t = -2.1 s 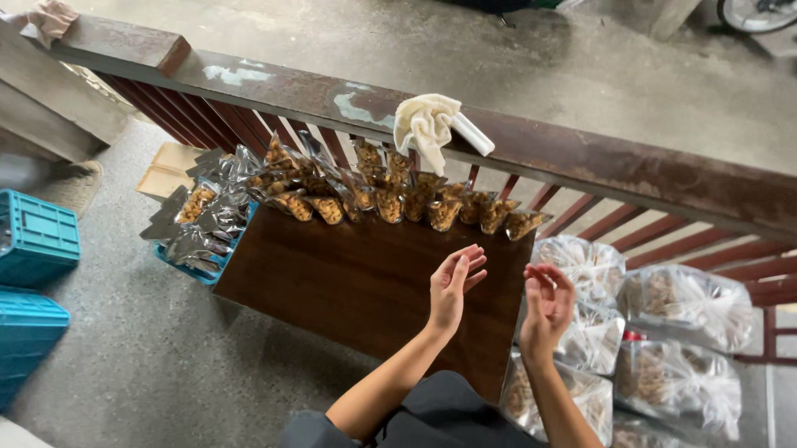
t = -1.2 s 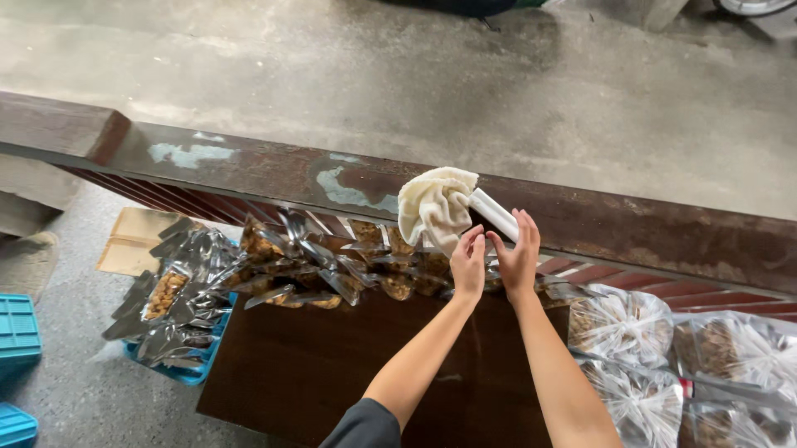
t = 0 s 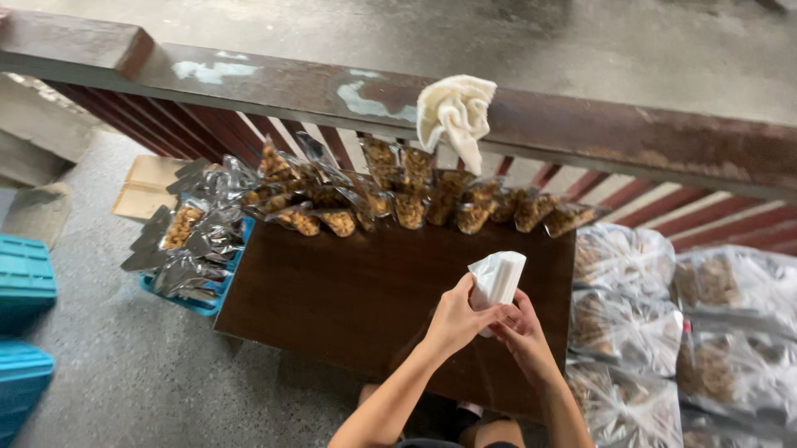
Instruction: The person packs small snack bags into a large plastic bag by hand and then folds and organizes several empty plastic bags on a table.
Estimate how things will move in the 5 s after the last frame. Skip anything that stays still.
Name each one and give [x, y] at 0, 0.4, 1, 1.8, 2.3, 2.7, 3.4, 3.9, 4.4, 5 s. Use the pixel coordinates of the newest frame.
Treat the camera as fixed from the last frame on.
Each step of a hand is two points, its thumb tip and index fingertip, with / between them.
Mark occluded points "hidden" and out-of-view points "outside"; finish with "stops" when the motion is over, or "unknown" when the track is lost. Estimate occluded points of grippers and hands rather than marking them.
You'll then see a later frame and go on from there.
roll of white plastic bags: [503, 284] [479, 376] [442, 440] outside outside outside outside outside outside outside
large translucent plastic bag: hidden [457, 337] [405, 388] [374, 374] [349, 369] [351, 361] outside [427, 440] [423, 432] [423, 376]
left hand: [505, 309]/[483, 288] [461, 354]/[445, 354] [376, 411]/[374, 388] [269, 383]/[270, 359] [203, 349]/[203, 332] [189, 308]/[188, 294] [478, 433]/[480, 410] [449, 418]/[446, 410] [417, 407]/[416, 405] [480, 444]/[492, 419]
right hand: [496, 322]/[501, 289] [473, 364]/[470, 338] [466, 411]/[445, 391] [499, 433]/[498, 403] [511, 417]/[508, 395] [537, 412]/[523, 396] outside/[498, 407] outside/[520, 407] [518, 446]/[528, 399] [504, 441]/[514, 409]

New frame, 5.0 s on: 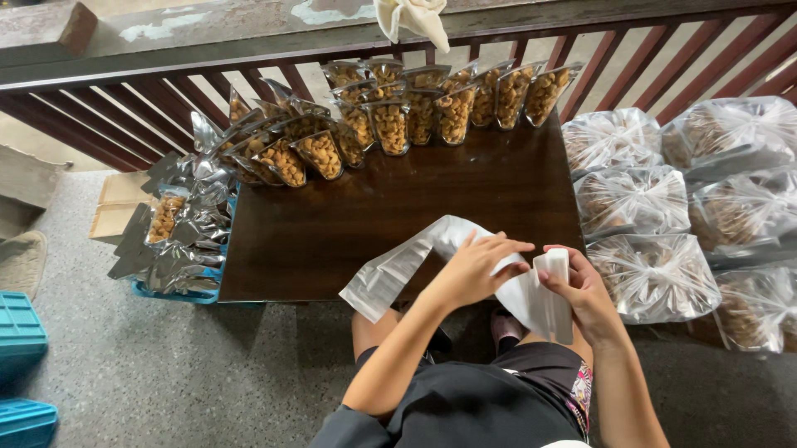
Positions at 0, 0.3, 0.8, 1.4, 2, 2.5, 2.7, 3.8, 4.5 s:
roll of white plastic bags: [557, 292] [554, 295] [569, 283] [608, 254] [501, 53] [484, 3] [480, 7] outside outside
large translucent plastic bag: [448, 236] [453, 240] [446, 240] [420, 239] [467, 171] [471, 143] [475, 143] [445, 187] [480, 268]
left hand: [522, 273]/[528, 248] [528, 280]/[530, 265] [518, 279]/[523, 282] [434, 243]/[430, 245] [475, 113]/[478, 116] [479, 58]/[480, 61] [482, 60]/[480, 60] [497, 196]/[489, 170] [402, 252]/[407, 249]
right hand: [544, 276]/[547, 252] [546, 276]/[545, 258] [576, 255]/[589, 249] [615, 245]/[638, 239] [542, 54]/[537, 58] [509, 9]/[520, 15] [505, 18]/[514, 25] [505, 193]/[505, 191] [582, 247]/[574, 246]

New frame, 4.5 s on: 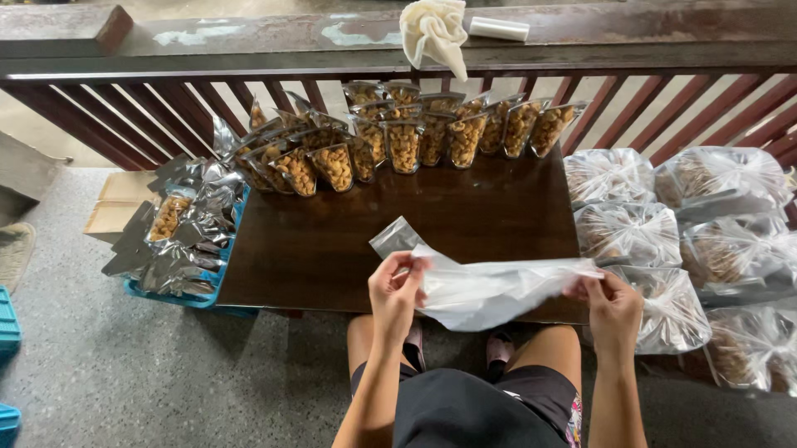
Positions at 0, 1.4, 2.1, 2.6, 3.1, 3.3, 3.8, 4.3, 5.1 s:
large translucent plastic bag: [492, 286] [513, 283] [488, 261] [494, 270] [492, 276] [489, 254] [487, 278] [494, 296] [503, 278]
left hand: [420, 264]/[425, 261] [441, 316]/[454, 302] [475, 292]/[480, 291] [438, 275]/[444, 278] [345, 234]/[356, 230] [389, 253]/[416, 251] [422, 278]/[427, 275] [360, 259]/[375, 264] [398, 318]/[376, 263]
right hand: [588, 273]/[580, 273] [619, 287]/[554, 270] [558, 282]/[531, 282] [555, 292]/[548, 293] [624, 272]/[600, 270] [626, 276]/[562, 251] [527, 291]/[524, 290] [598, 297]/[588, 288] [601, 319]/[601, 316]

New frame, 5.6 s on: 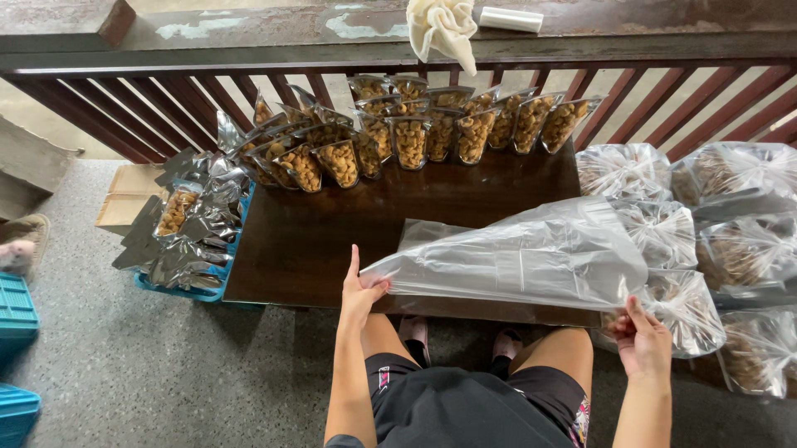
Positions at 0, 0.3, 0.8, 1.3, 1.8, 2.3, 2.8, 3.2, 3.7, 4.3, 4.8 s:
large translucent plastic bag: [517, 259] [517, 261] [505, 259] [463, 271] [522, 274] [524, 274] [518, 289] [523, 306] [533, 314] [511, 305] [516, 317]
left hand: [385, 285]/[354, 248] [381, 272]/[355, 242] [378, 260]/[358, 252] [537, 313]/[549, 278] [398, 267]/[392, 244] [379, 282]/[377, 252] [369, 272]/[370, 242] [390, 303]/[396, 291] [385, 317]/[389, 260] [348, 250]/[363, 235] [370, 254]/[379, 245]
right hand: [628, 305]/[621, 303] [630, 304]/[629, 300] [618, 308]/[615, 307] [546, 303]/[545, 311] [680, 303]/[669, 317] [685, 315]/[675, 323] [686, 340]/[689, 311] [703, 343]/[728, 314] [670, 337]/[685, 321] [631, 327]/[646, 313] [686, 358]/[672, 313]

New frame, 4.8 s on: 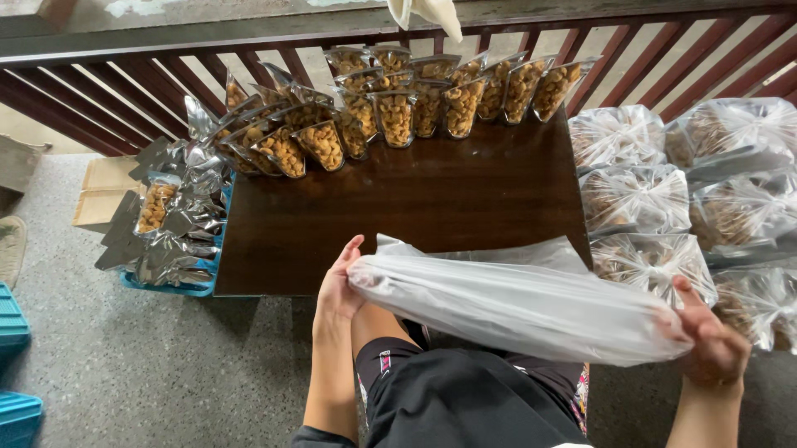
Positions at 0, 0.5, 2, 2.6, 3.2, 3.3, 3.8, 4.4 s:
left hand: [358, 247]/[367, 235] [380, 315]/[392, 263] [385, 296]/[392, 259] [395, 311]/[394, 266] [405, 307]/[388, 241] [393, 300]/[394, 251] [364, 284]/[368, 249] [379, 299]/[359, 253]
right hand: [687, 332]/[672, 287] [651, 298]/[637, 284] [669, 293]/[651, 274] [656, 292]/[651, 279] [636, 293]/[631, 292] [650, 289]/[649, 284] [642, 322]/[643, 286] [657, 274]/[649, 269]

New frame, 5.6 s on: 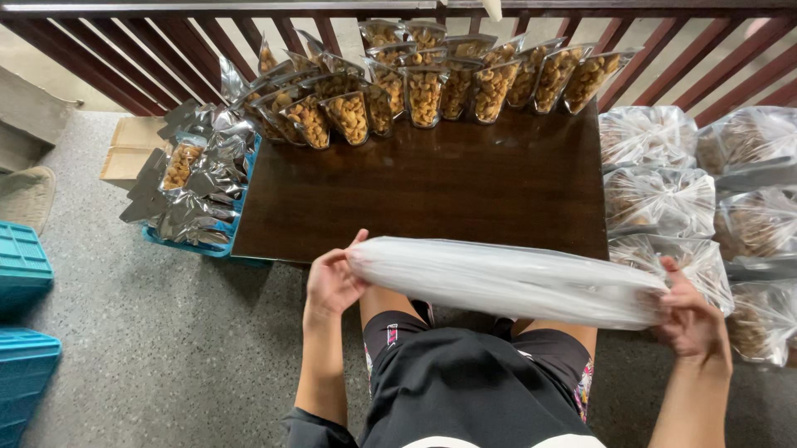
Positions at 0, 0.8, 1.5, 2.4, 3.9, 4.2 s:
large translucent plastic bag: [508, 283] [507, 278] [480, 273] [436, 207] [426, 229] [429, 225]
left hand: [356, 255]/[368, 235] [363, 235]/[364, 218] [357, 257]/[351, 229] [350, 203]/[362, 190] [361, 233]/[361, 215] [364, 225]/[364, 213]
right hand: [664, 298]/[656, 262] [648, 292]/[646, 266] [611, 279]/[594, 247] [511, 231]/[519, 210] [484, 242]/[495, 220] [484, 239]/[497, 220]

